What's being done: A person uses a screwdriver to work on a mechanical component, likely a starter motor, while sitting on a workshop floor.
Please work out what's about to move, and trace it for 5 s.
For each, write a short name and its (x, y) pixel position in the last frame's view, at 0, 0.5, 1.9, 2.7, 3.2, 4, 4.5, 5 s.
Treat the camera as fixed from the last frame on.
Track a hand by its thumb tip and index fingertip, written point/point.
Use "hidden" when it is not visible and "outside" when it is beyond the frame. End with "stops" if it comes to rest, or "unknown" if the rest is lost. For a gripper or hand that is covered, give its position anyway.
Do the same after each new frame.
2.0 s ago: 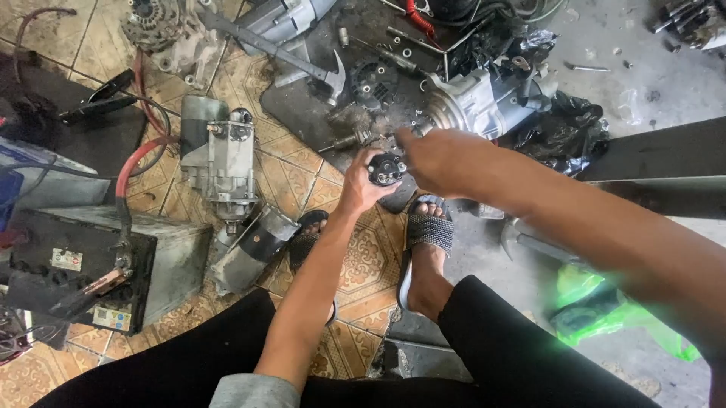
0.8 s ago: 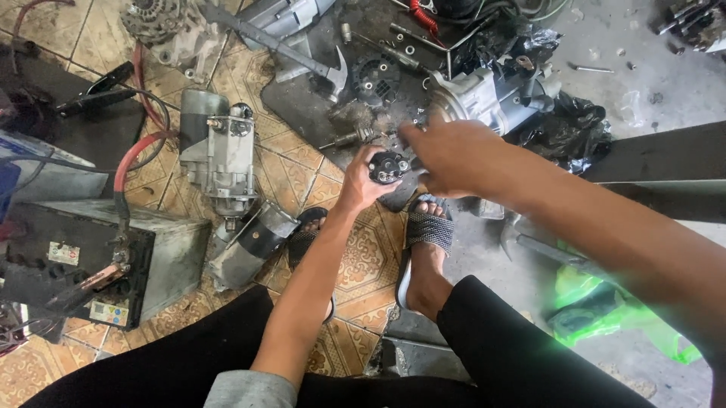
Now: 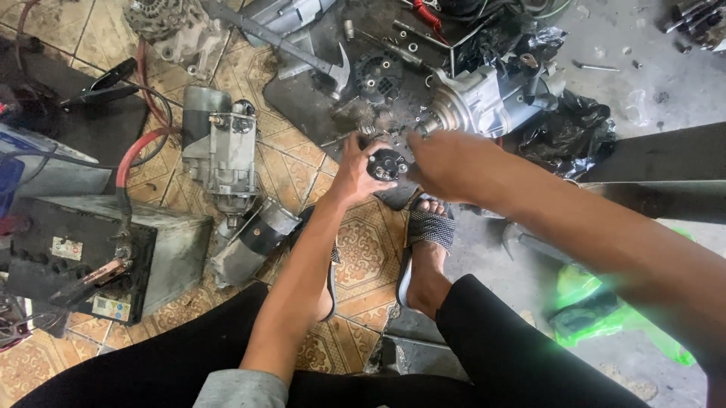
starter solenoid with black cap: (386, 165) (383, 165) (382, 167) (380, 170) (379, 172) (377, 172) stops
black-handled screwdriver: (411, 167) (437, 158) (428, 156) (423, 150) (432, 142) (412, 149) hidden hidden
left hand: (392, 187)/(387, 147) (384, 189)/(391, 144) (393, 187)/(374, 153) (395, 186)/(375, 156) (392, 188)/(376, 156) (392, 186)/(376, 157) (393, 186)/(383, 157) (392, 193)/(386, 161)
right hand: (418, 171)/(416, 141) (441, 181)/(456, 171) (428, 163)/(433, 151) (423, 150)/(441, 158) (438, 144)/(443, 141) (420, 141)/(438, 161) (401, 173)/(417, 179) (406, 154)/(422, 144)

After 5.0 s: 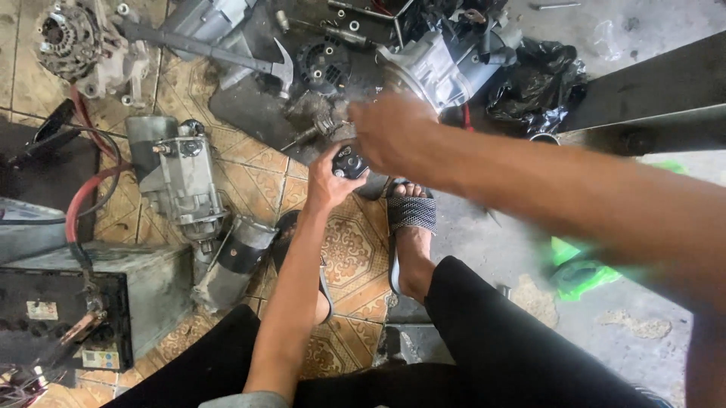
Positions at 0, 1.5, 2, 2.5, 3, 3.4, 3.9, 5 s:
left hand: (367, 176)/(355, 144) (365, 173)/(355, 139) (364, 174)/(353, 140) (364, 174)/(353, 140) (363, 173)/(350, 136) (363, 172)/(344, 138) (361, 173)/(344, 141) (344, 184)/(345, 136)
right hand: (364, 138)/(380, 123) (384, 150)/(350, 122) (373, 151)/(345, 121) (369, 150)/(352, 123) (355, 153)/(363, 143) (383, 160)/(346, 119) (373, 155)/(347, 120) (370, 158)/(387, 134)

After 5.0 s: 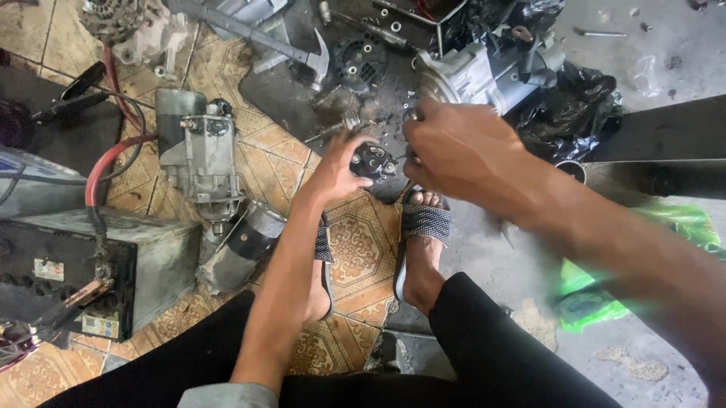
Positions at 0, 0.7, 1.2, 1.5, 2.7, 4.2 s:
black-handled screwdriver: (410, 155) (401, 155) (401, 154) (401, 153) hidden (385, 159)
left hand: (370, 188)/(378, 140) (371, 187)/(366, 146) (370, 188)/(366, 147) (370, 188)/(366, 146) (371, 183)/(367, 143) (348, 141)/(367, 148)
right hand: (411, 167)/(430, 144) (401, 160)/(416, 143) (402, 157)/(419, 143) (399, 159)/(418, 144) (396, 162)/(416, 157) (398, 169)/(415, 169)

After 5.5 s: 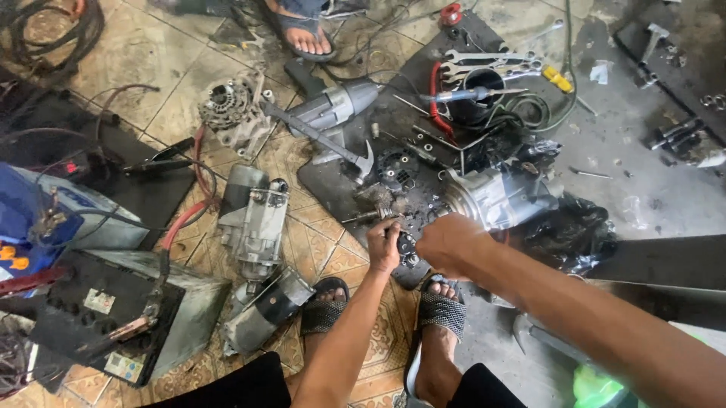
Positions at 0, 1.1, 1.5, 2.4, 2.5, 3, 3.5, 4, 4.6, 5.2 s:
right hand: (442, 258)/(448, 256) (423, 252)/(430, 221) (438, 243)/(433, 217) (441, 245)/(424, 214) (450, 250)/(421, 206) (441, 253)/(427, 224) (430, 237)/(429, 221) (434, 244)/(429, 213) (438, 249)/(429, 220) (433, 251)/(431, 219)

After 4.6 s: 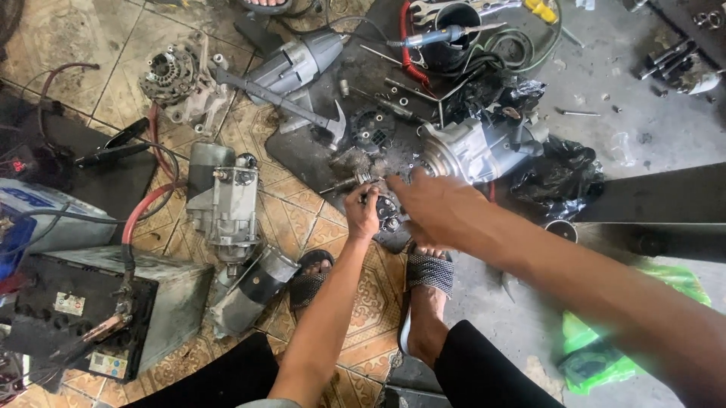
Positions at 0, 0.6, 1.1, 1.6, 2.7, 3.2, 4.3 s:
right hand: (414, 216)/(403, 187) (410, 219)/(405, 186) (426, 225)/(410, 187) (413, 200)/(406, 182) (425, 220)/(401, 182) (403, 209)/(400, 195) (410, 213)/(402, 192)

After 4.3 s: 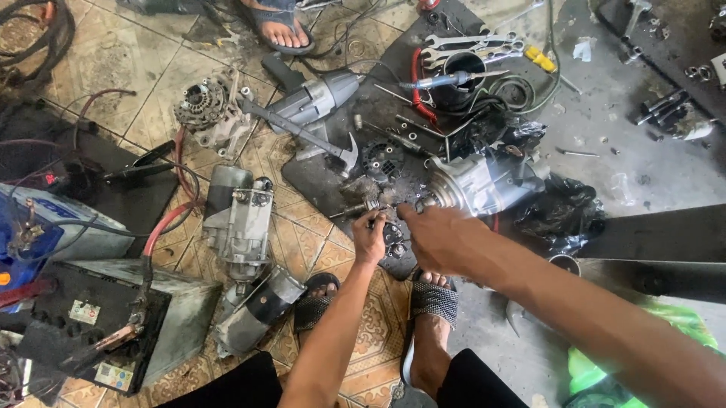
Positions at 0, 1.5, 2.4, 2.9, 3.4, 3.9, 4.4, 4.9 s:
starter solenoid with black cap: (394, 239) (390, 239) (391, 241) (393, 241) (400, 262) (409, 268) (416, 267) (434, 269)
black-handled screwdriver: (397, 223) (407, 237) (411, 238) (524, 300) (487, 318) (454, 333) stops
left hand: (385, 211)/(389, 224) (384, 211)/(385, 226) (383, 213)/(386, 228) (381, 217)/(390, 220) (368, 231)/(380, 234) (380, 255)/(394, 259) (386, 264)/(392, 269) (407, 273)/(405, 264)
right hand: (419, 236)/(412, 217) (422, 245)/(414, 214) (426, 241)/(423, 217) (524, 311)/(526, 297) (453, 322)/(477, 285) (407, 251)/(420, 245) (419, 250)/(424, 247) (461, 267)/(445, 245)

